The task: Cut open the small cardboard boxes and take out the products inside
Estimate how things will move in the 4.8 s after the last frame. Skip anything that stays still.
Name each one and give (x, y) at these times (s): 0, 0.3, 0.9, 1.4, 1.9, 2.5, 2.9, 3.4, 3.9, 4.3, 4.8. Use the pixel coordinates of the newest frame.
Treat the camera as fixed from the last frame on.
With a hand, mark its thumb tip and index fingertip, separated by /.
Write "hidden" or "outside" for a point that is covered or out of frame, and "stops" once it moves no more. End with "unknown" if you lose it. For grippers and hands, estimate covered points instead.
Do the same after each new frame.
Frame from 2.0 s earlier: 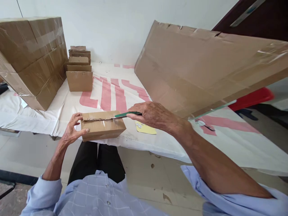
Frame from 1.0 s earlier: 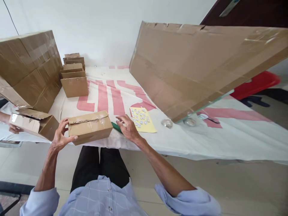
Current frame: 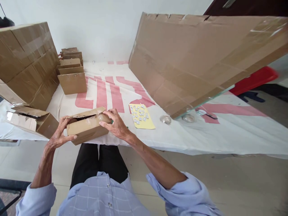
left hand: (77, 135)/(76, 119) (79, 133)/(75, 114) (80, 131)/(77, 121) (80, 131)/(76, 121) (79, 130)/(76, 121) (79, 130)/(75, 119) (79, 130)/(74, 117) (79, 130)/(74, 117) (80, 128)/(74, 115) (80, 127)/(74, 115) (83, 131)/(77, 113)
right hand: (99, 122)/(100, 115) (95, 123)/(96, 120) (104, 113)/(102, 109) (101, 111)/(100, 114) (103, 111)/(105, 115) (106, 109)/(108, 114) (103, 118)/(98, 119) (101, 117)/(101, 121) (106, 121)/(104, 126) (107, 125)/(103, 128) (109, 129)/(105, 132)

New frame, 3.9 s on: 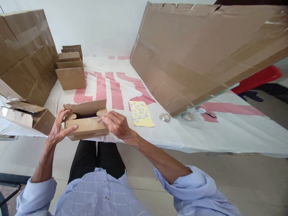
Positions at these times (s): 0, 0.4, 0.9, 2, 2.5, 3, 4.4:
brown tape scrap: hidden hidden (102, 124) (165, 110) (162, 113) (161, 115) (155, 119)
right hand: (104, 118)/(102, 123) (105, 123)/(101, 125) (107, 126)/(103, 129) (172, 108)/(170, 108) (165, 111)/(162, 113) (159, 115)/(163, 115) (102, 130)/(99, 132)

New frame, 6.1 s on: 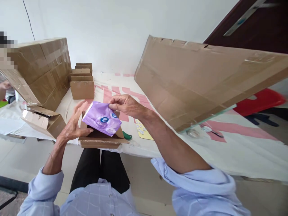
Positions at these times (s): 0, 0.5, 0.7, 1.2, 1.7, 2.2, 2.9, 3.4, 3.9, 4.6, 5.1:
small cardboard box: (102, 136) (102, 136) (102, 136) (102, 136) (102, 136) (103, 128) (85, 110) (82, 99) (82, 87) stops
green utility knife: (126, 136) (126, 136) (126, 136) (126, 136) (126, 136) (126, 136) (126, 136) (126, 136) (126, 136) (119, 133) (119, 131)
purple tissue pack: (102, 118) (96, 93) (99, 91) (98, 100) (97, 94) (85, 98) (86, 96) hidden hidden hidden hidden
small cardboard box: (43, 122) (43, 122) (43, 122) (43, 122) (43, 122) (43, 122) (43, 122) (43, 122) (43, 122) (47, 124) (87, 131)
left hand: (94, 131)/(88, 104) (92, 96)/(88, 88) (91, 95)/(92, 86) (93, 102)/(95, 102) (90, 94)/(91, 89) (86, 102)/(81, 96) (89, 128)/(87, 131) (86, 106)/(84, 111) (94, 95)/(91, 97) (29, 113)/(26, 113) (73, 129)/(69, 124)
right hand: (105, 109)/(110, 111) (111, 90)/(103, 88) (112, 86)/(103, 90) (104, 93)/(100, 99) (102, 97)/(102, 87) (113, 124)/(111, 121) (93, 104)/(95, 106) (119, 128)/(119, 126) (120, 133)/(119, 130) stops

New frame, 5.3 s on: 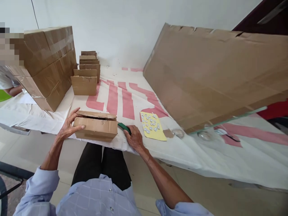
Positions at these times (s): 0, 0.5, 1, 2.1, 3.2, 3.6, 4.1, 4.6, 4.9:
green utility knife: (124, 127) (126, 124) (126, 126) (142, 120) stops
small cardboard box: (96, 126) (96, 126) (97, 126) (99, 126) (99, 119) stops
brown tape scrap: (168, 133) (168, 133) (168, 133) (168, 133) (168, 133) (168, 133) (168, 133) (177, 124) hidden
left hand: (85, 127)/(83, 119) (87, 129)/(83, 113) (89, 130)/(85, 116) (91, 128)/(88, 116) (126, 119)/(123, 116) (158, 130)/(149, 129) (192, 139)/(175, 136) (176, 124)/(178, 121) (173, 125)/(175, 123)
right hand: (125, 130)/(124, 128) (127, 128)/(126, 126) (123, 118)/(122, 115) (110, 110)/(115, 114) (129, 113)/(131, 118) (153, 125)/(150, 126) (182, 138)/(171, 140) (216, 138)/(206, 138) (206, 129)/(199, 131)

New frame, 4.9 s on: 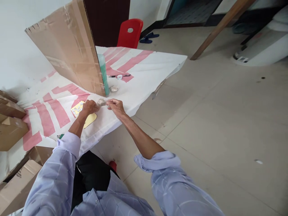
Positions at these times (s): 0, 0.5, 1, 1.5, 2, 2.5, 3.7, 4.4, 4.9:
crumpled tape ball: (102, 102) (108, 106) (105, 129) (108, 126) (105, 128) (94, 141) (64, 190) (64, 156) (66, 158)
left hand: (97, 111)/(96, 109) (103, 107)/(99, 107) (88, 116)/(87, 115) (107, 133)/(109, 134) (109, 133)/(104, 133) (95, 141)/(96, 136) (55, 198)/(66, 182) (62, 154)/(59, 151) (65, 156)/(66, 152)
right hand: (105, 102)/(107, 103) (105, 101)/(108, 103) (107, 109)/(111, 111) (112, 119)/(115, 121) (114, 127)/(115, 127) (117, 141)/(116, 141) (71, 176)/(70, 179) (63, 157)/(66, 156) (63, 165)/(71, 157)

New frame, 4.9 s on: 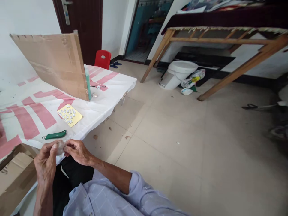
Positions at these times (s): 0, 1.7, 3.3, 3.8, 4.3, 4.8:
small cardboard box: (16, 175) (16, 190) hidden (21, 190) (27, 183) (30, 181)
crumpled tape ball: (59, 147) (88, 111) (86, 108) (86, 111) (72, 124) (72, 124)
left hand: (59, 144)/(58, 144) outside unknown
right hand: (58, 151)/(63, 149) (90, 110)/(90, 110) (86, 111)/(85, 109) (86, 110)/(87, 110) (26, 161)/(25, 164) (45, 172)/(39, 172)

